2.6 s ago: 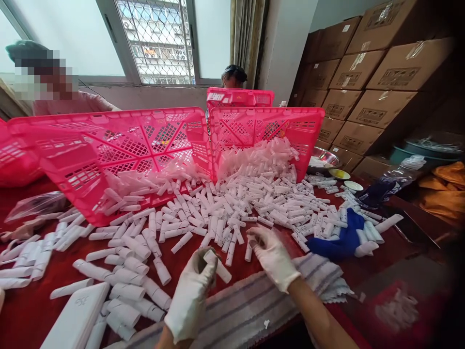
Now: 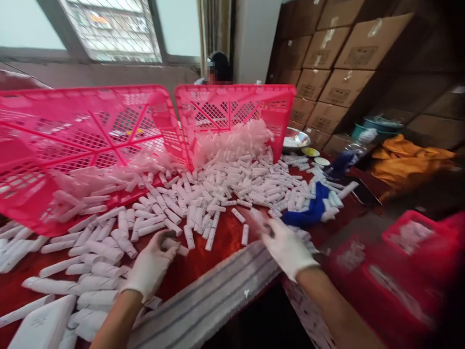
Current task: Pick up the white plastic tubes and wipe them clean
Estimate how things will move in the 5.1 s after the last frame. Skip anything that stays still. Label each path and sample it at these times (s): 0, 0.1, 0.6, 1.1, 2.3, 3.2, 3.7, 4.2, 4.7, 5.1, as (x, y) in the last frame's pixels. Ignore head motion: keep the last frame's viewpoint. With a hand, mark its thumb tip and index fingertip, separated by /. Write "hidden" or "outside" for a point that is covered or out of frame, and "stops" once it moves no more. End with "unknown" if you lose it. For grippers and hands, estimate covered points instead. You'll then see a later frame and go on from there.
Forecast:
white plastic tube: (175, 247) (181, 250) (227, 262) (238, 270) hidden hidden hidden hidden hidden hidden
white plastic tube: hidden hidden hidden hidden (206, 244) (224, 265) (228, 258) (228, 269) hidden hidden
left hand: (181, 242)/(177, 235) (187, 247)/(178, 245) (230, 265)/(228, 253) (240, 274)/(241, 266) (197, 244)/(204, 241) (229, 267)/(230, 264) (225, 269)/(225, 256) (242, 268)/(242, 267) (187, 229)/(187, 225) (184, 256)/(185, 248)
right hand: (251, 226)/(250, 222) (244, 235)/(242, 225) (247, 230)/(251, 230) (240, 237)/(233, 242) (259, 223)/(253, 219) (233, 249)/(234, 256) (233, 241)/(235, 248) (229, 253)/(230, 254) (281, 260)/(277, 250) (230, 240)/(227, 239)

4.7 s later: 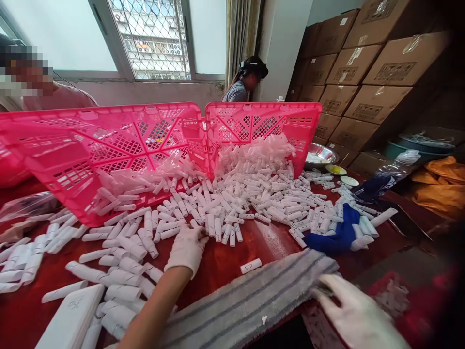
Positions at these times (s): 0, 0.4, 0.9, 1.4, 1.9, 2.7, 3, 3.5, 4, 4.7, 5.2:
white plastic tube: hidden (200, 260) (241, 275) (243, 275) (247, 280) (312, 308) hidden hidden hidden hidden hidden
white plastic tube: hidden hidden hidden hidden hidden hidden hidden (210, 248) (236, 268) (247, 270) (269, 287)
left hand: (204, 236)/(205, 232) (200, 264)/(201, 256) (239, 284)/(239, 271) (243, 286)/(242, 272) (246, 287)/(246, 269) (231, 265)/(237, 258) (200, 238)/(212, 232) (206, 251)/(211, 245) (239, 273)/(238, 268) (243, 280)/(241, 269) (267, 282)/(263, 296)
right hand: (303, 285)/(298, 273) (247, 254)/(244, 252) (251, 259)/(253, 264) (258, 249)/(260, 257) (249, 250)/(242, 249) (313, 307)/(323, 311) (281, 264)/(281, 266) (255, 240)/(253, 234) unknown

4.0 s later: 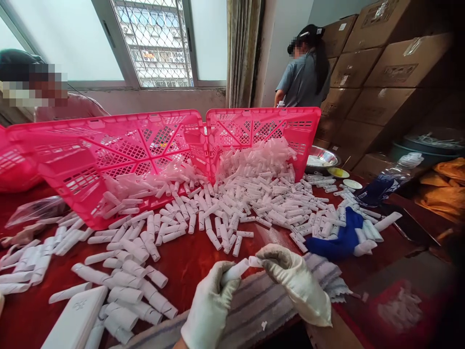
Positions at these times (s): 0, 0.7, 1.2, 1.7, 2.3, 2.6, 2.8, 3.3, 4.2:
white plastic tube: (235, 271) (247, 273) (267, 290) hidden hidden hidden hidden hidden hidden
white plastic tube: hidden hidden hidden (214, 243) (222, 271) (220, 272) (234, 269) (241, 267) hidden
left hand: (239, 276)/(238, 272) (243, 284)/(241, 272) (265, 286)/(262, 300) (214, 240)/(220, 236) (224, 278)/(223, 268) (228, 275)/(226, 266) (237, 270)/(236, 264) (237, 275)/(238, 297) unknown

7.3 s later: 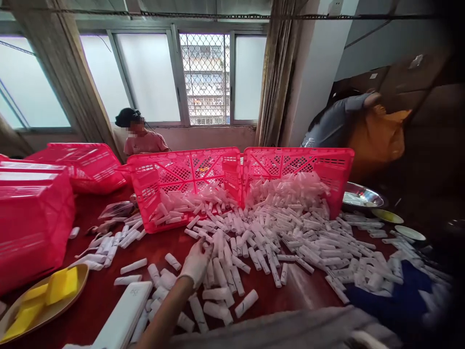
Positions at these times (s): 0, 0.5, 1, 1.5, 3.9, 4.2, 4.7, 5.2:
white plastic tube: hidden hidden hidden hidden hidden (253, 283) (280, 310) (285, 309)

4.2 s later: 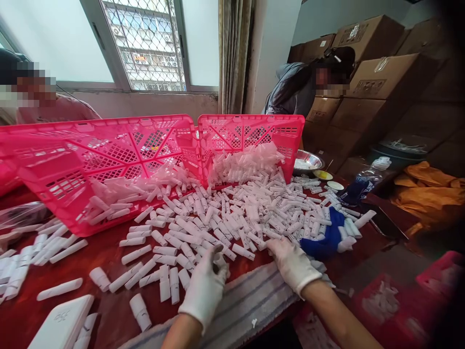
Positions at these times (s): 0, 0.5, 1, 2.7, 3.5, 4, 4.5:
white plastic tube: (216, 260) (239, 280) (245, 276) hidden hidden hidden hidden
white plastic tube: hidden (200, 285) (200, 285) (239, 270) (246, 275) hidden hidden
white plastic tube: hidden hidden hidden (195, 294) (195, 294) (202, 293) (214, 276)
left hand: (228, 263)/(226, 250) (240, 273)/(238, 272) (247, 277)/(247, 285) (241, 282)/(239, 272) (247, 276)/(248, 290) (206, 302)/(210, 282) (218, 277)/(221, 270)
right hand: (272, 249)/(265, 250) (251, 263)/(254, 270) (262, 248)/(258, 256) (246, 249)/(250, 249) (249, 261)/(250, 272) unknown

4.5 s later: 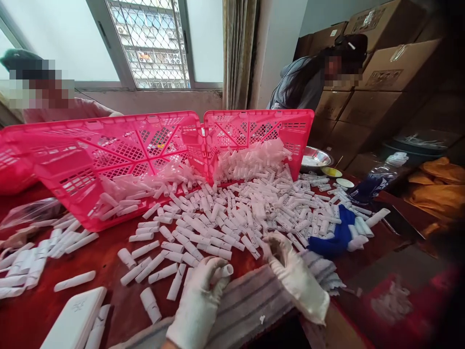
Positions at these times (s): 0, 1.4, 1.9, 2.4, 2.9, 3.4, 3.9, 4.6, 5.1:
white plastic tube: (222, 273) (243, 277) hidden hidden hidden hidden hidden hidden hidden
white plastic tube: (188, 279) (188, 279) (194, 277) (229, 272) (248, 282) (254, 289) (290, 297) (333, 339) hidden
left hand: (225, 275)/(228, 267) (249, 280)/(254, 289) (195, 282)/(192, 270) (230, 266)/(223, 262) (248, 280)/(248, 283) (240, 280)/(252, 311) (288, 306)/(278, 301) (242, 298)/(247, 284) (225, 264)/(224, 258)
right hand: (265, 250)/(263, 242) (245, 261)/(247, 271) (294, 247)/(290, 241) (258, 259)/(255, 259) (255, 255)/(242, 252) (263, 273)/(261, 279) (297, 283)/(291, 278) (308, 310)/(314, 311) (271, 250)/(265, 236)

